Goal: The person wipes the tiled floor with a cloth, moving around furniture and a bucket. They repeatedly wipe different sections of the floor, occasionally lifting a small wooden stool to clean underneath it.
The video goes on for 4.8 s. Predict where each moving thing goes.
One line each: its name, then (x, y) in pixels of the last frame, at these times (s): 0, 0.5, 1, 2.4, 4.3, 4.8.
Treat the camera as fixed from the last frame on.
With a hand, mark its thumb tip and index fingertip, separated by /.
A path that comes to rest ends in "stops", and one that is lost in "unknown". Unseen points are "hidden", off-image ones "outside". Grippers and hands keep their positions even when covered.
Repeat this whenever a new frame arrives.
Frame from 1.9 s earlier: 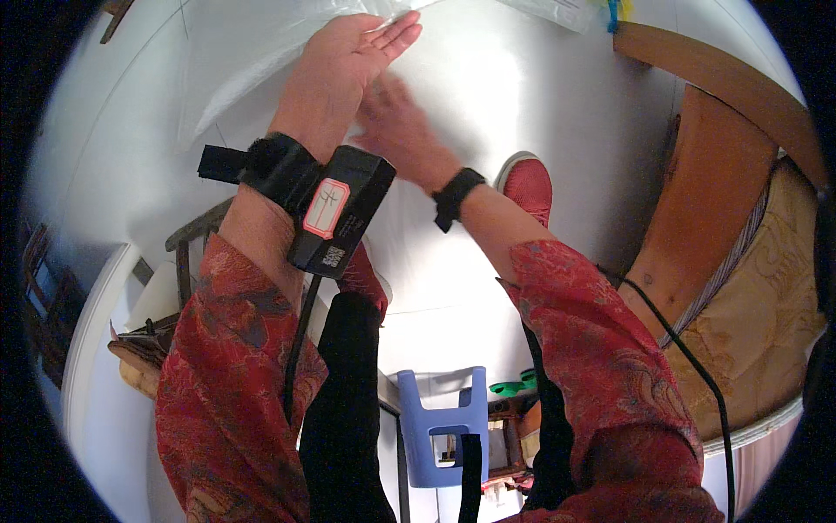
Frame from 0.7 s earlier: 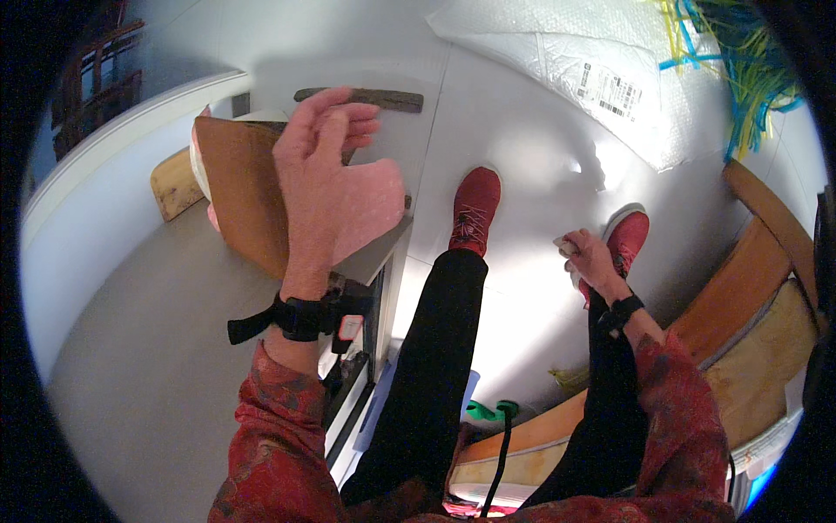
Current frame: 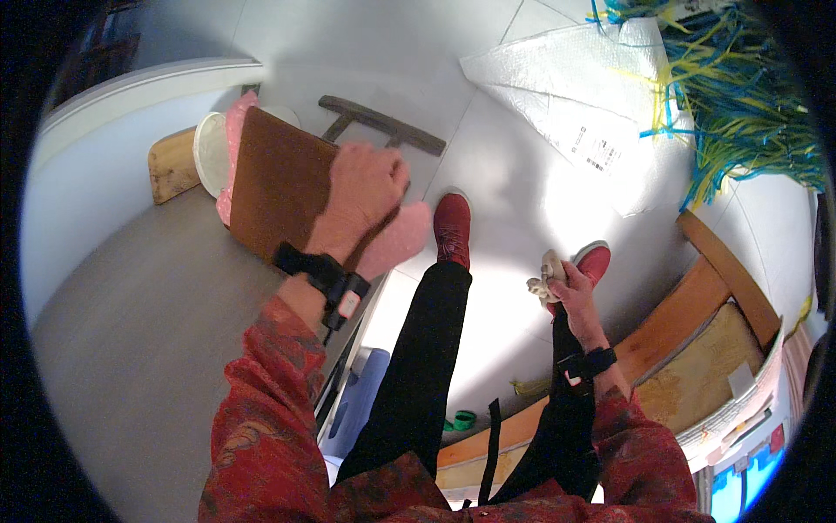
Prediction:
beige cleaning cloth: (547, 277) (530, 206) (453, 167) (564, 11) (393, 21) (419, 5)
left hand: (402, 161)/(390, 165) (422, 168)/(411, 167) (352, 114)/(346, 117) (333, 122)/(335, 107) (335, 119)/(332, 95) (339, 124)/(335, 100)
right hand: (549, 281)/(545, 266) (536, 205)/(535, 193) (459, 159)/(458, 164) (566, 0)/(567, 7) (401, 28)/(388, 28) (423, 8)/(416, 2)

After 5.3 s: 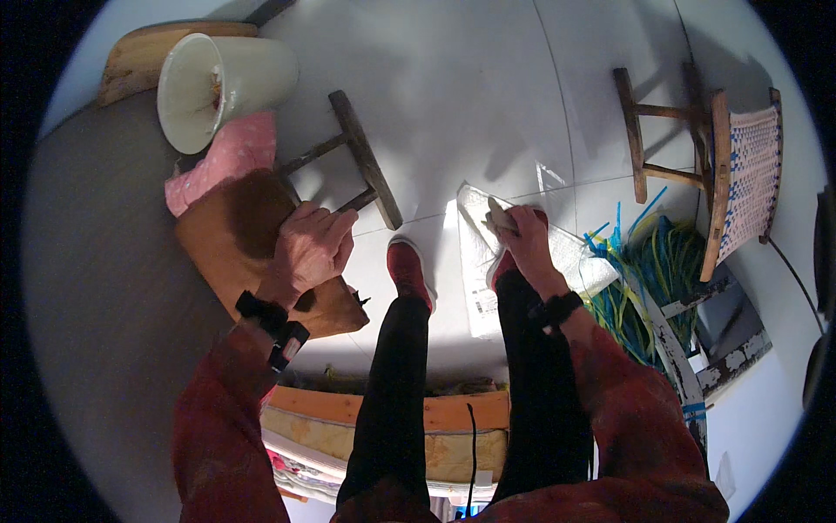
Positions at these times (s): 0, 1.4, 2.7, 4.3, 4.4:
beige cleaning cloth: (498, 217) (479, 321) (479, 316) (490, 314) (489, 314)
wooden folding stool with brown and pink cushions: (261, 229) (294, 227) (281, 232) (288, 238) (288, 238)
left hand: (346, 228)/(352, 218) (254, 318)/(262, 313) (248, 251)/(244, 254) (281, 131)/(272, 115) (284, 133)/(275, 118)
right hand: (500, 225)/(510, 217) (485, 333)/(488, 322) (488, 331)/(488, 320) (496, 326)/(497, 313) (497, 325)/(497, 312)

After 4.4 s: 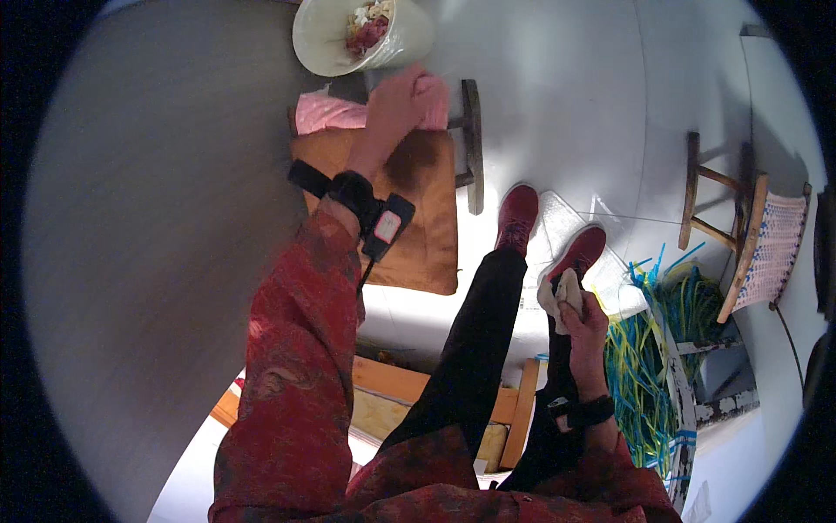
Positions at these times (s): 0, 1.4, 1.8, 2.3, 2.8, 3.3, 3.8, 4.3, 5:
beige cleaning cloth: (560, 295) (712, 233) (707, 183) (713, 151) (565, 74) (514, 52) (409, 44) (400, 32) (411, 88)
wooden folding stool with brown and pink cushions: (398, 183) (391, 229) stops
left hand: (439, 91)/(428, 76) (475, 222)/(463, 206) (492, 178)/(482, 156) (678, 226)/(671, 201) (648, 228)/(647, 205) (672, 194)/(666, 173) (679, 193)/(672, 183) (681, 197)/(676, 188) (672, 183)/(664, 172)
right hand: (565, 306)/(566, 296) (724, 246)/(724, 237) (723, 196)/(719, 188) (715, 154)/(715, 144) (572, 69)/(571, 69) (506, 41)/(513, 54) (406, 43)/(420, 42) (397, 42)/(401, 37) (411, 138)/(401, 124)

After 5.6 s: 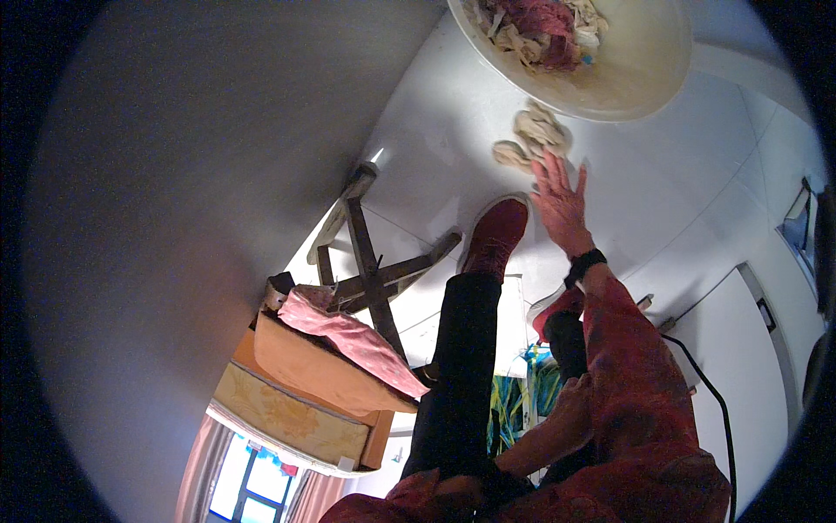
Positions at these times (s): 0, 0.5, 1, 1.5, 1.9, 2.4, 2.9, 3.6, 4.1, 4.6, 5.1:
beige cleaning cloth: (533, 136) (453, 109) (597, 193) (575, 199) (633, 250) (620, 200) (628, 265) (644, 259) (560, 180) (665, 237) (630, 174)
left hand: (602, 405)/(604, 381) (583, 407)/(586, 380) (580, 398)/(584, 378) (553, 402)/(557, 384) (548, 400)/(552, 381) (544, 398)/(551, 380) (541, 398)/(545, 381) (544, 397)/(545, 380) (558, 391)/(560, 375) (565, 391)/(567, 373) (577, 171)/(542, 147)
right hand: (529, 195)/(532, 159) (444, 160)/(426, 140) (578, 227)/(590, 197) (550, 249)/(563, 221) (608, 262)/(630, 254) (581, 237)/(600, 215) (608, 284)/(621, 277) (641, 232)/(653, 236) (531, 218)/(543, 189) (649, 211)/(662, 213) (595, 210)/(610, 186)

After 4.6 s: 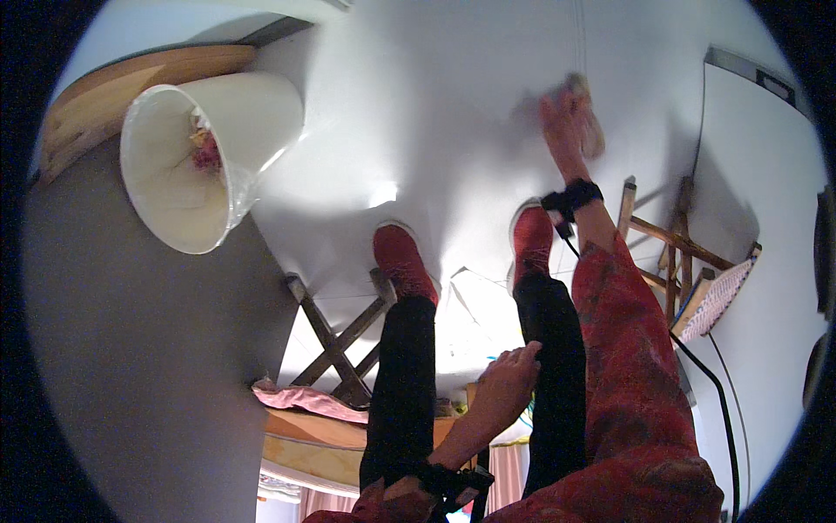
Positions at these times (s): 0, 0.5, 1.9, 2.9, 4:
beige cleaning cloth: (581, 111) (460, 103) (443, 112) (266, 133) (261, 84)
white plastic waste bucket: (199, 154) (199, 154) (306, 265) (286, 274) (286, 274)
left hand: (535, 368)/(535, 344) (237, 261)/(281, 220) (338, 311)/(338, 297) (464, 257)/(478, 231) (393, 268)/(424, 240)
right hand: (537, 104)/(557, 91) (459, 166)/(454, 133) (468, 144)/(452, 109) (293, 160)/(268, 160) (267, 104)/(252, 100)

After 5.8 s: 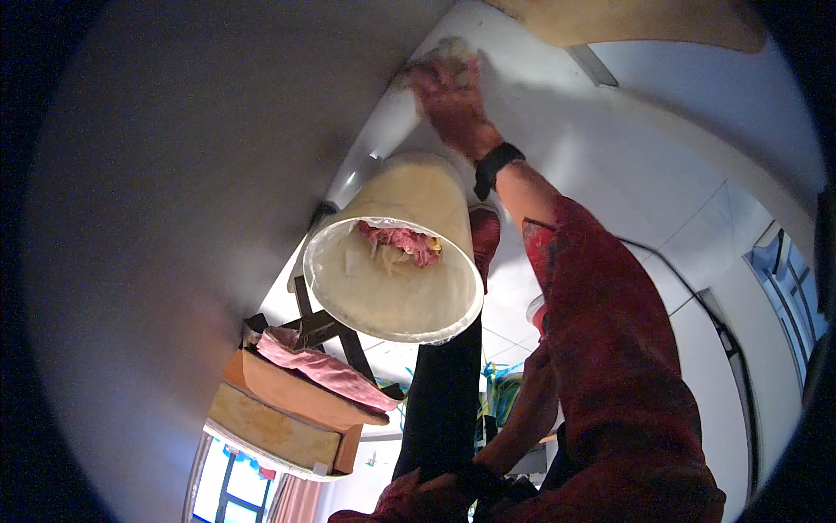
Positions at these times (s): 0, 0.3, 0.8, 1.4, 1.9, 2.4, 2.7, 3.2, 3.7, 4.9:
beige cleaning cloth: (441, 61) (444, 64) (440, 67) (441, 66) (462, 35) (545, 57) (588, 95) (605, 138) (628, 168) (593, 108)
right hand: (429, 105)/(409, 87) (426, 124)/(404, 103) (423, 120)/(401, 101) (420, 124)/(398, 104) (447, 79)/(428, 59) (542, 92)/(534, 61) (575, 128)/(577, 99) (586, 166)/(592, 139) (628, 178)/(643, 164) (583, 133)/(590, 109)

